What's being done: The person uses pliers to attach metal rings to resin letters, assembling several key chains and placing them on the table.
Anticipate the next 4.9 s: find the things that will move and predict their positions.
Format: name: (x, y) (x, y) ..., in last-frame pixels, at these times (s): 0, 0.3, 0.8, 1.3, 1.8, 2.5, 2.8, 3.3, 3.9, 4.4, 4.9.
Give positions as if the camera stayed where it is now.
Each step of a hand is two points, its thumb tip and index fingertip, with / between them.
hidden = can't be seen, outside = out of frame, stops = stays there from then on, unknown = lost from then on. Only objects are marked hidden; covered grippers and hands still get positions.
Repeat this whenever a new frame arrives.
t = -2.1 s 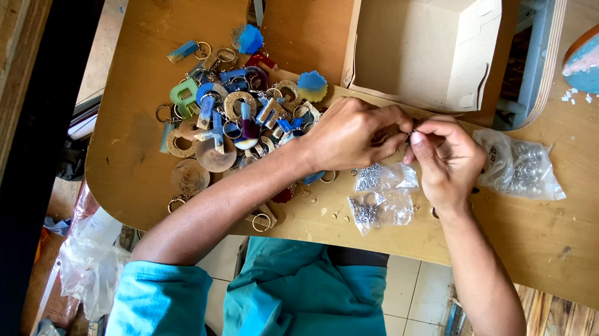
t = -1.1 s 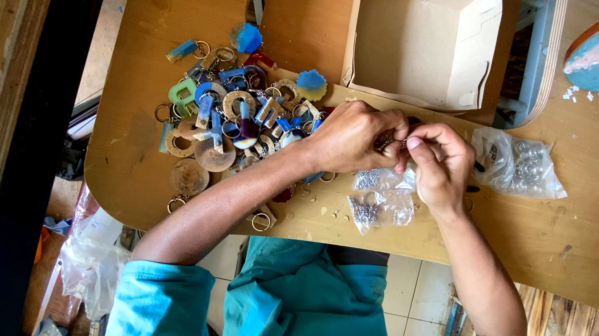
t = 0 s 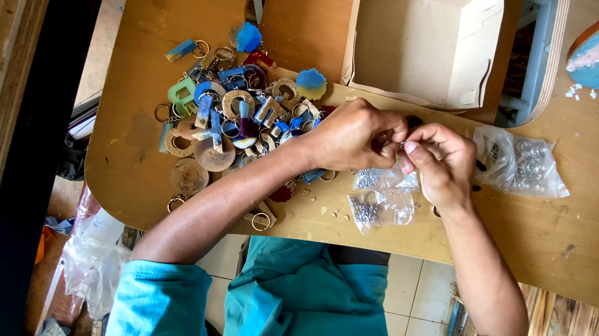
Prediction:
dark red resin letter key chain: (386, 139) (385, 144) (383, 136) (383, 137) (380, 120) (374, 112) (374, 114) (376, 115) (381, 124) (383, 130) (392, 136)
left hand: (393, 149)/(390, 146) (392, 148)/(391, 147) (406, 148)/(404, 142) (401, 147)/(399, 142) (400, 137)/(399, 127) (399, 118)/(397, 111) (400, 122)/(398, 114) (401, 122)/(398, 115) (401, 135)/(401, 133) (401, 141)/(399, 136) (404, 141)/(399, 134)
right hand: (407, 144)/(407, 142) (404, 145)/(406, 145) (415, 142)/(416, 141) (408, 144)/(411, 143) (409, 139)/(414, 132) (357, 173)/(348, 167) (357, 175)/(345, 171) (355, 173)/(353, 174) (419, 144)/(419, 140) (422, 141)/(422, 139) (418, 134)/(416, 130)

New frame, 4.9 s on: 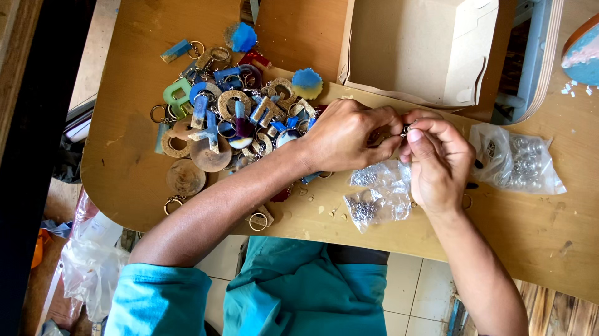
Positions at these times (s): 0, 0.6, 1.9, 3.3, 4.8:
dark red resin letter key chain: (387, 134) (386, 135) (383, 132) (401, 135) (387, 132)
left hand: (399, 139)/(394, 133) (397, 139)/(393, 132) (401, 129)/(399, 124) (408, 141)/(421, 127) (394, 144)/(395, 137)
right hand: (414, 132)/(412, 129) (411, 133)/(410, 132) (409, 130)/(412, 127) (420, 142)/(422, 138) (403, 141)/(408, 140)

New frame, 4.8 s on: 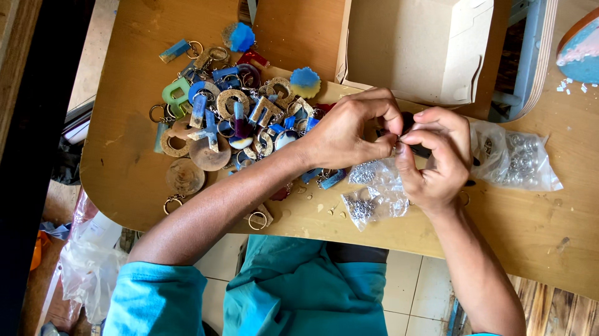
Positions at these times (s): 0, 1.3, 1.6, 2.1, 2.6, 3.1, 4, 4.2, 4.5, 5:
black pliers with yellow bands: (423, 151) (423, 151) (433, 156) (438, 161) (444, 157) (418, 131) (411, 133) (431, 125) (422, 125) (421, 124)
dark red resin letter key chain: (386, 131) (382, 121) (379, 117) (382, 118) (381, 120) (386, 136) (390, 130) (385, 116) stops
left hand: (393, 143)/(393, 135) (387, 128)/(392, 130) (388, 119)/(391, 123) (389, 116)/(391, 122) (390, 122)/(393, 126) (390, 150)/(400, 149) (399, 128)/(404, 125) (396, 118)/(398, 114) (396, 114)/(397, 112) (394, 112)/(394, 114)
right hand: (401, 139)/(406, 138) (426, 132)/(431, 124) (428, 174)/(439, 142) (432, 173)/(442, 164) (440, 164)/(449, 154) (411, 135)/(428, 132) (402, 142)/(394, 137) (431, 137)/(417, 110) (433, 139)/(424, 120) (430, 140)/(429, 126)

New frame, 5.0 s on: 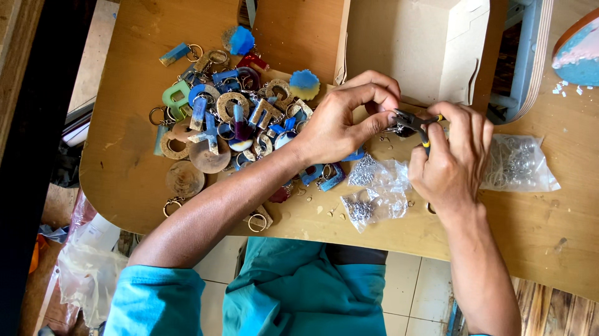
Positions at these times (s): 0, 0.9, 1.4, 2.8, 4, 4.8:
dark red resin letter key chain: (382, 116) (382, 116) (382, 115) (378, 123) (376, 122) (352, 103)
left hand: (393, 114)/(393, 116) (395, 115)/(394, 115) (395, 113)/(395, 115) (394, 127)/(390, 130) (392, 125)/(388, 129) (353, 120)/(353, 119)
right hand: (429, 142)/(427, 128) (426, 138)/(417, 142) (427, 139)/(411, 131) (438, 143)/(423, 126) stops

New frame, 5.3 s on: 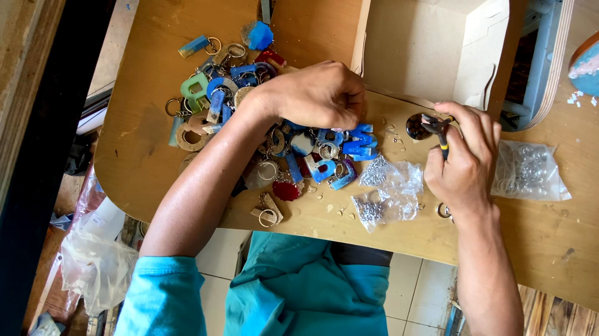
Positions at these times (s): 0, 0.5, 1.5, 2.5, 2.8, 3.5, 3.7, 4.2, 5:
black pliers with yellow bands: (440, 129) (470, 132) (482, 122) (476, 118) (497, 123) outside (590, 107) (537, 102) (510, 99)
dark red resin letter key chain: (350, 105) (346, 116) stops
left hand: (349, 121)/(348, 122) (327, 124)/(324, 121) (320, 115)/(311, 110) (347, 109)/(341, 110) (367, 142)/(368, 141) (397, 172)/(398, 164) (409, 168)/(406, 163) (481, 210)/(484, 204) (596, 335)/outside
right hand: (444, 147)/(439, 134) (457, 133)/(446, 117) (460, 130)/(448, 113) (453, 130)/(443, 114) (463, 129)/(451, 120) outside/(572, 114) (574, 104)/(541, 107) (521, 104)/(495, 108) (496, 106)/(476, 111)

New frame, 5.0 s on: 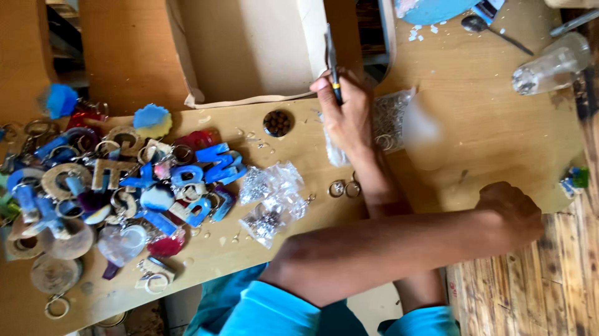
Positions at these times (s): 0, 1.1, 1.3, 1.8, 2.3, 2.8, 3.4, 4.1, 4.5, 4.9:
black pliers with yellow bands: (333, 69) (336, 68) (336, 68) (341, 69) (344, 71) (337, 76) (344, 62) (381, 51) (386, 54) (384, 55)
small green and blue resin piece: (574, 180) hidden hidden hidden hidden hidden hidden hidden hidden (313, 162)
left hand: (507, 236)/(521, 230) (582, 204)/outside (574, 199)/outside (567, 205)/(577, 196) (556, 187)/(573, 181) (531, 168)/(540, 168) (499, 178)/(497, 167) (335, 174)/(332, 146) (340, 173)/(336, 142) (325, 160)/(325, 136)
right hand: (321, 81)/(315, 89) (334, 76)/(332, 82) (333, 75)/(331, 80) (341, 76)/(337, 84) (343, 79)/(341, 88) (336, 85)/(335, 91) (336, 72)/(324, 88) (371, 62)/(349, 76) (376, 64)/(354, 78) (369, 67)/(353, 79)

